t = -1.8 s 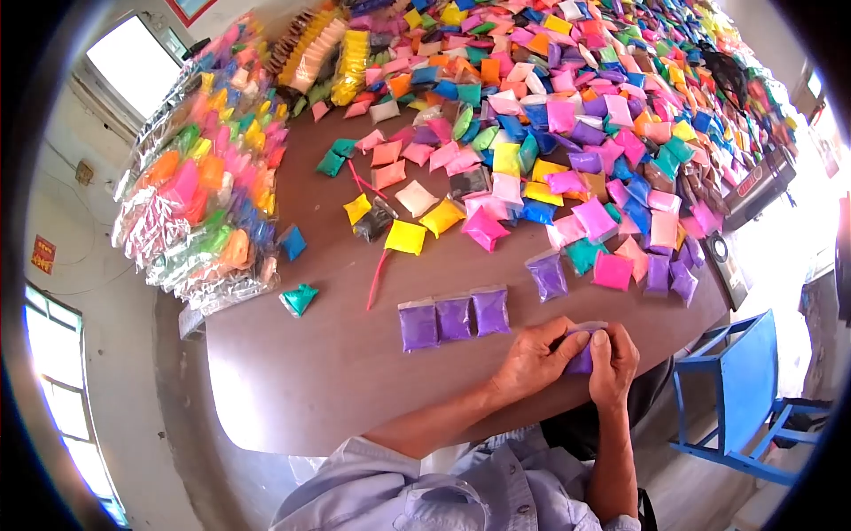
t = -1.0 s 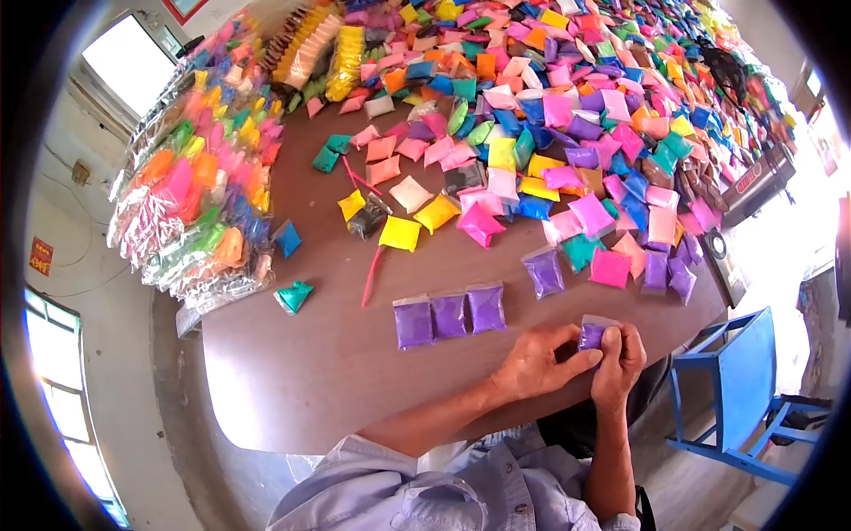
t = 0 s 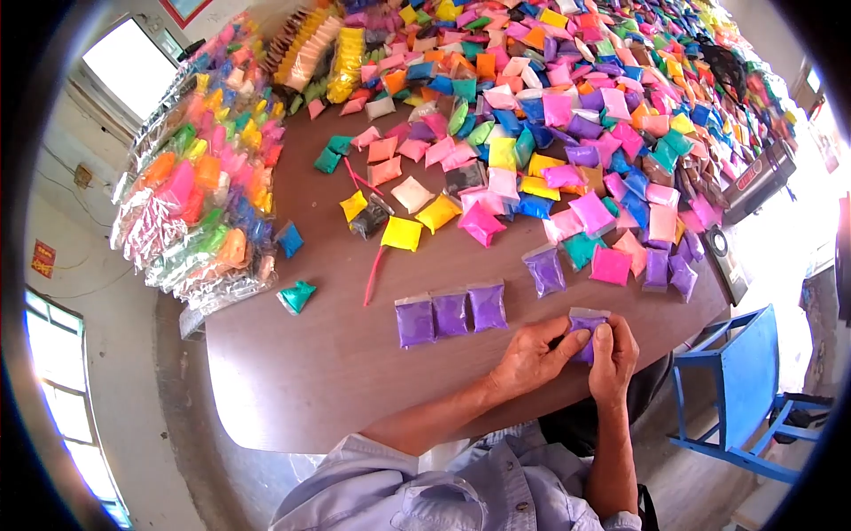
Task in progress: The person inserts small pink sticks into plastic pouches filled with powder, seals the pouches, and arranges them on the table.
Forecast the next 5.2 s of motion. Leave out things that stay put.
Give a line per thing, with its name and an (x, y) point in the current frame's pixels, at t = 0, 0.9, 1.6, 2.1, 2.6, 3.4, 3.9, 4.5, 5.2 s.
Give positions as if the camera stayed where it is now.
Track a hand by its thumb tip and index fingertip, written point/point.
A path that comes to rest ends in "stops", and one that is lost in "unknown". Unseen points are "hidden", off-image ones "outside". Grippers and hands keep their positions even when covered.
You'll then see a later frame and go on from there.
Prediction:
purple powder pouch: (586, 335) (591, 336) (590, 329) (583, 336) (581, 342) (583, 342) (588, 336) (590, 332) (559, 351)
left hand: (582, 334)/(571, 341) (588, 341)/(572, 345) (583, 344)/(578, 338) (577, 337)/(566, 343) (580, 330)/(579, 332) (582, 333)/(580, 334) (589, 343)/(586, 338) (589, 346)/(579, 345) (559, 351)/(545, 357)
right hand: (603, 324)/(591, 323) (606, 327)/(598, 325) (606, 323)/(596, 317) (596, 330)/(593, 323) (593, 331)/(592, 327) (599, 328)/(596, 327) (604, 326)/(600, 324) (609, 323)/(603, 320) (593, 339)/(590, 335)

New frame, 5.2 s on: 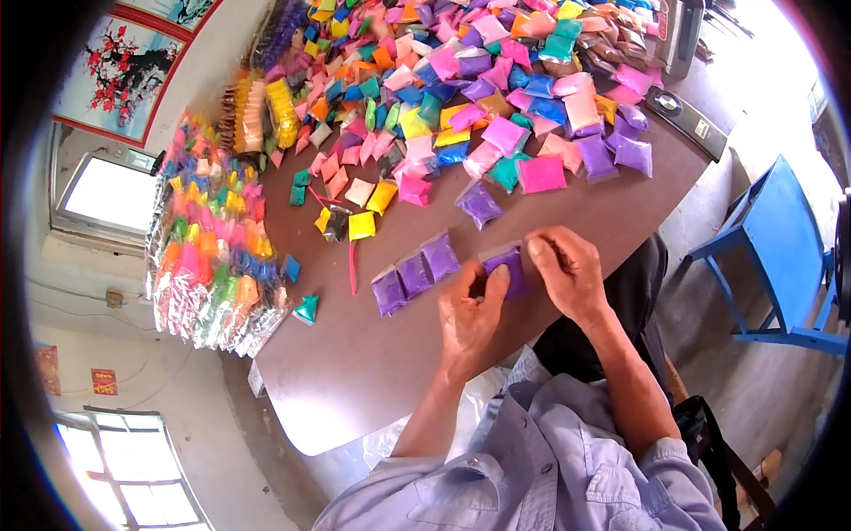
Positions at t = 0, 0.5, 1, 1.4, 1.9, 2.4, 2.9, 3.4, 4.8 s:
purple powder pouch: (504, 272) (529, 286) (531, 277) (533, 285) (531, 285) (529, 281) (524, 284) stops
left hand: (502, 272)/(494, 282) (523, 288)/(514, 267) (554, 327)/(537, 275) (552, 343)/(522, 282) (550, 343)/(523, 284) (552, 337)/(529, 282) (541, 344)/(523, 295) (545, 336)/(530, 286) (346, 261)/(347, 261)
right hand: (528, 249)/(528, 246) (574, 233)/(567, 233) (571, 232)/(566, 232) (571, 236)/(566, 235) (572, 236)/(566, 235) (565, 240)/(561, 238) (565, 242)/(560, 239) (565, 243)/(562, 239) (535, 312)/(530, 294)

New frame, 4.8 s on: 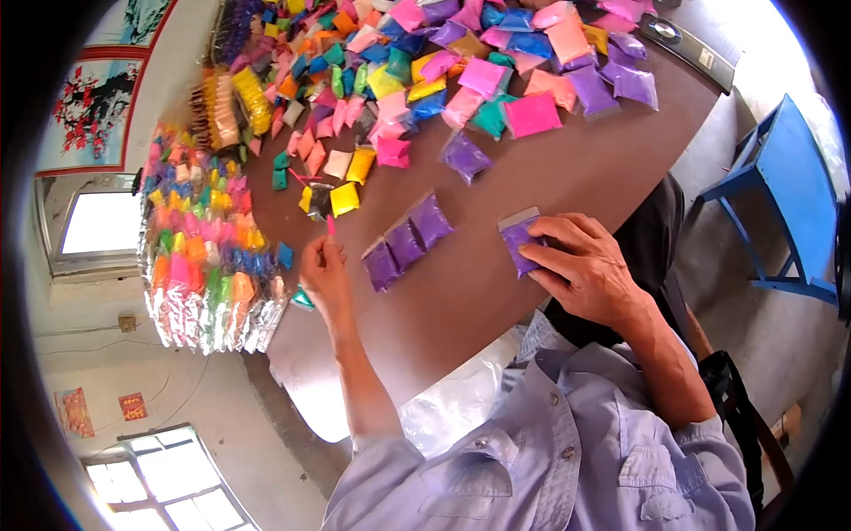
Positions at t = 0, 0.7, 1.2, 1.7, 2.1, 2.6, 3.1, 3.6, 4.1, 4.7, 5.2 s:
purple powder pouch: (523, 242) (525, 252) (527, 254) (527, 255) (528, 253) (534, 255) (531, 247) stops
small pink stick: (331, 231) (514, 228) (539, 213) (518, 238) (543, 252) (556, 234) (556, 245) (553, 248) (527, 243) (532, 254) (517, 239)
left hand: (331, 239)/(334, 239) (496, 238)/(492, 237) (512, 221)/(508, 220) (496, 249)/(489, 249) (518, 263)/(512, 262) (526, 242)/(521, 240) (527, 258)/(525, 255) (520, 260)/(516, 258) (502, 257)/(495, 258) (510, 268)/(505, 268) (497, 252)/(490, 251)
right hand: (541, 273)/(532, 254) (542, 279)/(538, 269) (547, 281)/(541, 271) stops

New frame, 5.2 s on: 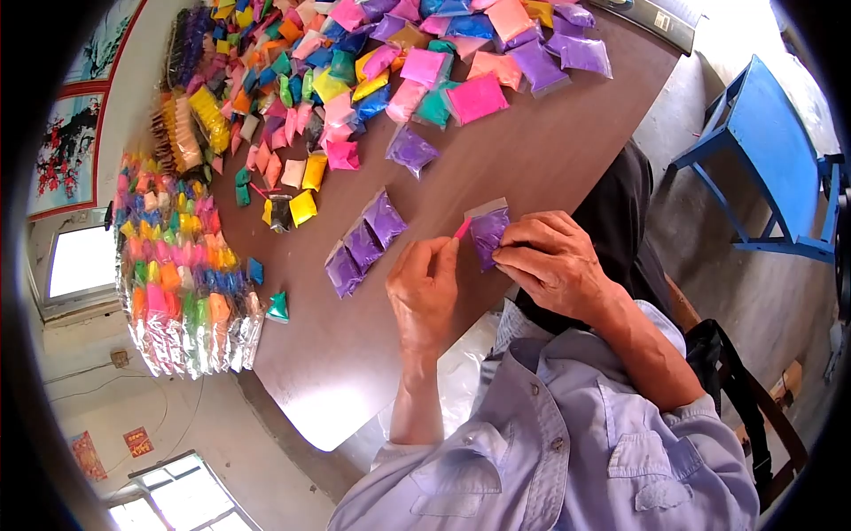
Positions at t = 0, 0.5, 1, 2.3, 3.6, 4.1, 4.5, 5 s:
purple powder pouch: (489, 232) (489, 233) (491, 232) (374, 241) (359, 245) stops
purple powder pouch: (412, 150) (412, 150) (412, 150) (412, 150) (427, 158) (476, 209) (472, 208) (469, 206)
small pink stick: (463, 230) (473, 211) (488, 197) (284, 238) (290, 235) stops
left hand: (453, 244)/(446, 244) (460, 225)/(453, 223) (475, 211)/(469, 208) (284, 249)/(290, 253) (288, 246)/(294, 249) stops
right hand: (506, 265)/(503, 259) (509, 264)/(505, 256) (510, 264)/(506, 256) (383, 263)/(369, 265) (430, 185)/(410, 170) (483, 260)/(468, 210) (478, 268)/(463, 216) (474, 268)/(456, 217)

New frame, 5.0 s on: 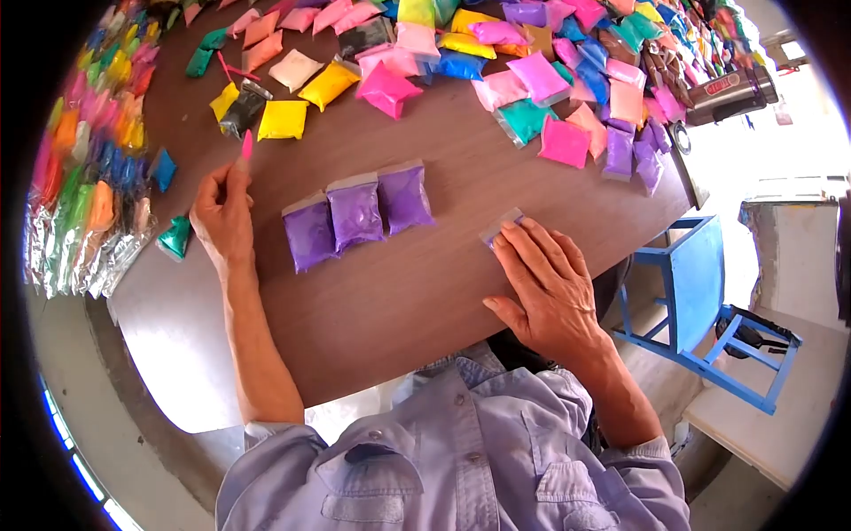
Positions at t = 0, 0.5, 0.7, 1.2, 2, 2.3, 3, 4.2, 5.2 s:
purple powder pouch: (505, 235) (508, 242) (510, 249) (512, 254) (540, 278) stops
small pink stick: (247, 146) (246, 147) (245, 148) (239, 145) (523, 281) (538, 278) (560, 267) (553, 257) (529, 256)
left hand: (240, 162)/(241, 169) (240, 160)/(240, 164) (238, 162)/(240, 167) (235, 158)/(235, 165) (504, 287)/(498, 287) (525, 279)/(518, 277) (550, 263)/(541, 260) (545, 256)/(534, 253) (516, 265)/(505, 265)
right hand: (492, 301)/(504, 245) (492, 303)/(510, 248) (496, 305)/(514, 249) (509, 312)/(525, 261) (535, 331)/(558, 306) (537, 328)/(559, 305) (552, 326)/(562, 308) stops

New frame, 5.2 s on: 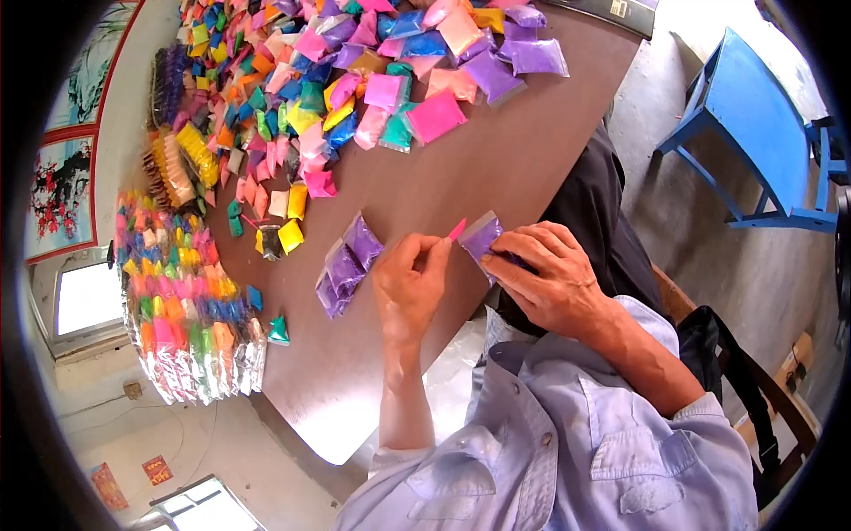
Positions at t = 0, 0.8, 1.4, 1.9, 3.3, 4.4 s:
purple powder pouch: (483, 240) (485, 243) (486, 241) (499, 225) (522, 219) (517, 216)
small pink stick: (457, 230) (468, 239) (458, 232) (480, 228) (510, 202) (481, 203)
left hand: (445, 244)/(438, 249) (457, 250)/(450, 255) (449, 248)/(443, 253) (469, 244)/(464, 246) (497, 213)/(488, 219) (469, 219)/(461, 225)
right hand: (502, 277)/(491, 259) (503, 278)/(494, 260) (504, 272)/(497, 257) (510, 249)/(513, 219) (530, 225)/(543, 212) (531, 227)/(540, 212)

